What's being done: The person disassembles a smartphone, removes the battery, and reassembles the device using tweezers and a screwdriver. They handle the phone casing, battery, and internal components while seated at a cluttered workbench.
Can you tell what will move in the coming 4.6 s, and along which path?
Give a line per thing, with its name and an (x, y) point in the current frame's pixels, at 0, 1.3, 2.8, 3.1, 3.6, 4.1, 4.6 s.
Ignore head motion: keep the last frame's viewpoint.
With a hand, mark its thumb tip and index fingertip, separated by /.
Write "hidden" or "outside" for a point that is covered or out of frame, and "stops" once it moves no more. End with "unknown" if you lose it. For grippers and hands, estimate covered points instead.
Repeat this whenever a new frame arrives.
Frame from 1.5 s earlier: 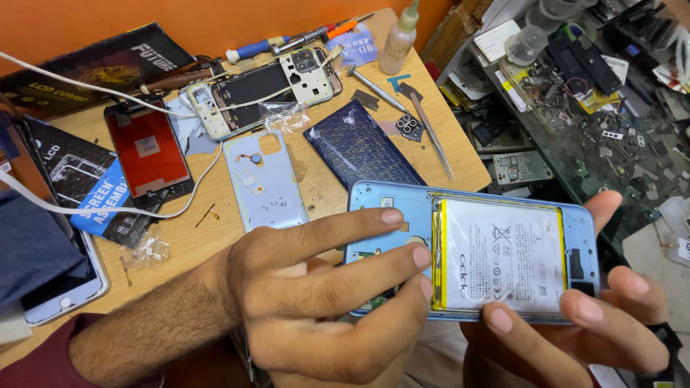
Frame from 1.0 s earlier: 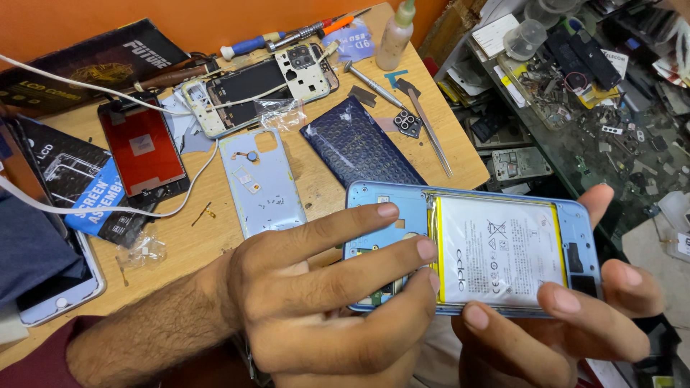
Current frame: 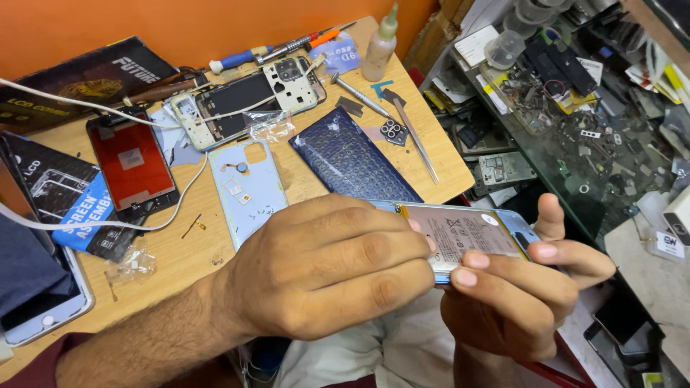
light blue smartphone with exposed battery: (437, 239) (366, 165) stops
metal tweezers: (417, 142) (417, 142) (377, 147) (370, 142) (375, 151) (373, 153) (368, 152)
left hand: (404, 293)/(421, 266) (348, 194)/(350, 133) (346, 194)/(353, 143) (347, 193)/(349, 143) (346, 193)/(350, 142) (348, 194)/(352, 141) (348, 196)/(345, 147)
right hand: (457, 248)/(459, 276) (429, 151)/(430, 137) (417, 175)/(423, 161) (408, 172)/(414, 161) (410, 181)/(418, 164) stops

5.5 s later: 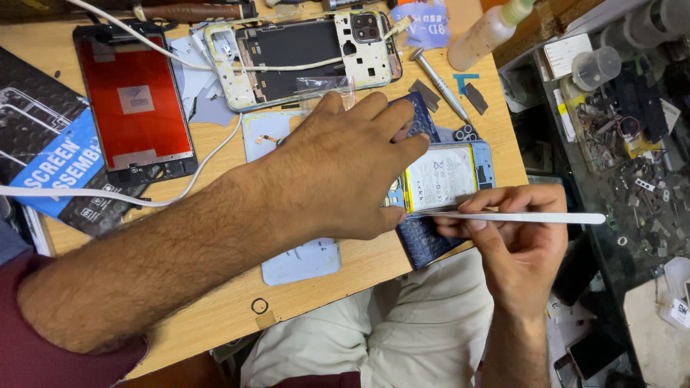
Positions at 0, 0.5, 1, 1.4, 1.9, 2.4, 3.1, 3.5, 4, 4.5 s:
light blue smartphone with exposed battery: (429, 179) (431, 178) (430, 179) (430, 181) (436, 184) (441, 184) stops
metal tweezers: (512, 217) (505, 248) (501, 252) (497, 268) (537, 291) (494, 304) (463, 311) (457, 310) (454, 307) (499, 323)
left hand: (395, 216)/(413, 144) (391, 216)/(407, 147) (392, 217)/(407, 148) (387, 213)/(404, 150) (409, 246)/(393, 179) (410, 245)/(397, 176) (408, 251)/(394, 182) (414, 251)/(400, 181) stops
right hand: (476, 212)/(507, 200) (457, 233)/(492, 234) (454, 236)/(490, 241) (449, 242)/(486, 251) (499, 274)/(521, 267) (443, 265)/(469, 273) (423, 256)/(440, 283) (425, 256)/(434, 282) (420, 251)/(437, 276) (457, 280)/(489, 295)

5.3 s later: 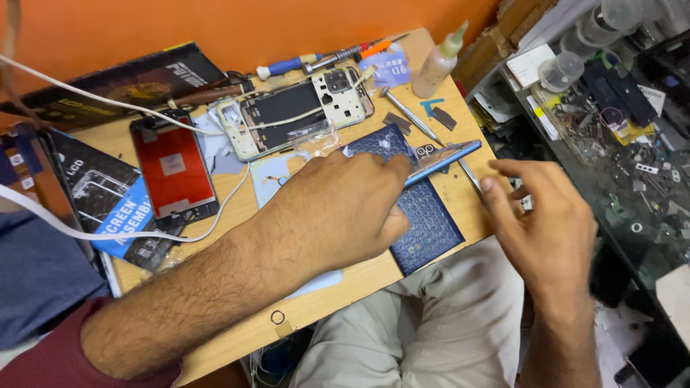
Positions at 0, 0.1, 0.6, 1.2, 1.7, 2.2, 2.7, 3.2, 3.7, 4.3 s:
light blue smartphone with exposed battery: (420, 170) (415, 166) (482, 192) (498, 244) (507, 247) (510, 269) (489, 282) (495, 279) (533, 255) (517, 241)
left hand: (386, 212)/(374, 184) (377, 198)/(368, 180) (427, 206)/(442, 163) (457, 261)/(495, 217) (465, 263)/(474, 205) (466, 271)/(482, 221) (468, 296)/(508, 242) (469, 295)/(516, 235) (472, 256)/(499, 188) (480, 194)/(491, 162)
right hand: (482, 179)/(495, 157) (479, 175)/(505, 135) (513, 204)/(529, 178) (536, 251)/(553, 226) (550, 264)/(563, 240) (544, 288)/(575, 253) (540, 296)/(557, 255) (543, 292)/(558, 252) (566, 280)/(597, 250) (570, 268)/(569, 220)

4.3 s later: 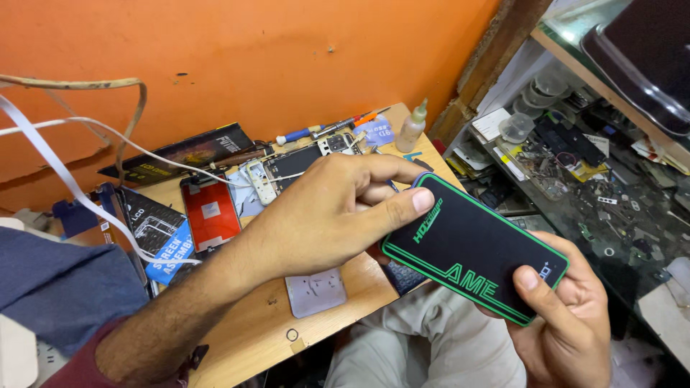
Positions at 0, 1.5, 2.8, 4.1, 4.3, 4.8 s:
light blue smartphone with exposed battery: (474, 248) (469, 261) (485, 303) (512, 298) (501, 253) (378, 232)
left hand: (428, 204)/(441, 188) (369, 204)/(373, 163) (347, 225)/(379, 205) (435, 260)/(456, 233) (410, 215)/(422, 162) (326, 206)/(320, 201)
right hand: (526, 273)/(522, 237) (481, 310)/(508, 279) (490, 343)/(523, 317) (538, 319)/(556, 303) (527, 283)/(556, 273) (424, 276)/(391, 247)

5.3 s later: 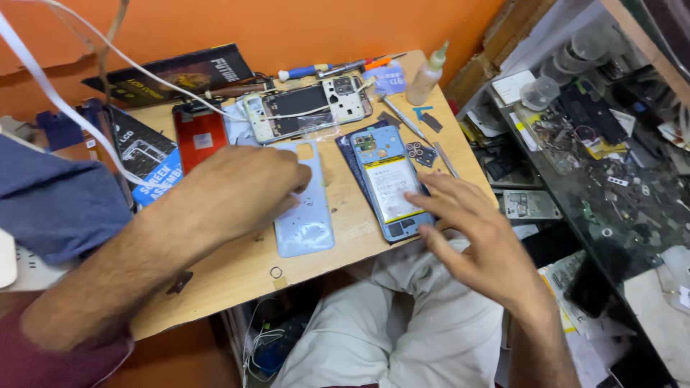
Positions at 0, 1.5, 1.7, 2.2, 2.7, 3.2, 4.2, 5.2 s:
light blue smartphone with exposed battery: (392, 183) (371, 176) stops
silver precision screwdriver: (405, 121) (474, 176) (474, 168) (463, 172) (483, 171) (471, 199) (464, 215) (447, 216)
left hand: (292, 198)/(287, 188) (293, 216)/(295, 208) (288, 214)/(286, 210) (295, 213)/(291, 197) (371, 195)/(360, 185) (396, 218)/(387, 204) (397, 234)/(384, 212) (395, 236)/(384, 215)
right hand: (426, 232)/(415, 197) (475, 185)/(487, 164) (474, 174)/(492, 156) (462, 176)/(475, 163) (457, 180)/(564, 169) (440, 205)/(547, 194) (438, 219)/(530, 200) (425, 222)/(492, 207)

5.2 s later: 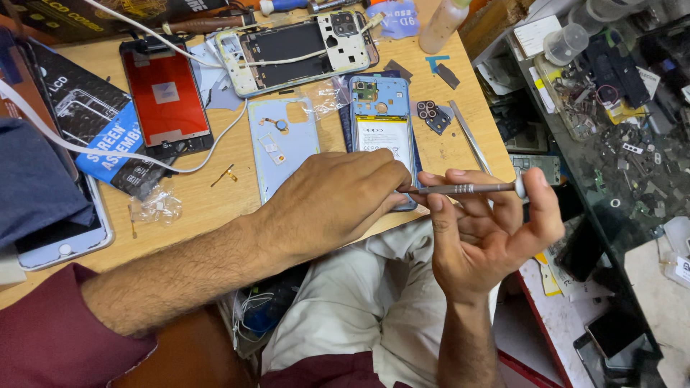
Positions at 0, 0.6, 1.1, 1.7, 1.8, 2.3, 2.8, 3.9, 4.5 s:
silver precision screwdriver: (467, 189) (431, 184) (425, 164) (446, 168) (422, 167) (422, 169) (417, 167) (474, 164) (484, 179)
left hand: (406, 211)/(393, 187) (395, 229)/(383, 188) (284, 165)/(281, 161) (284, 178)/(288, 174) (281, 187)/(284, 179) (354, 176)/(333, 167) (369, 184)/(368, 171) (392, 187)/(377, 172) (408, 195)/(396, 175)
right hand: (439, 194)/(526, 181) (409, 193)/(469, 169) (415, 174)/(457, 137) (418, 173)/(467, 140) (418, 181)/(453, 144) (409, 182)/(448, 137) (407, 184)/(442, 136) (441, 173)/(563, 145) (450, 184)/(560, 170)

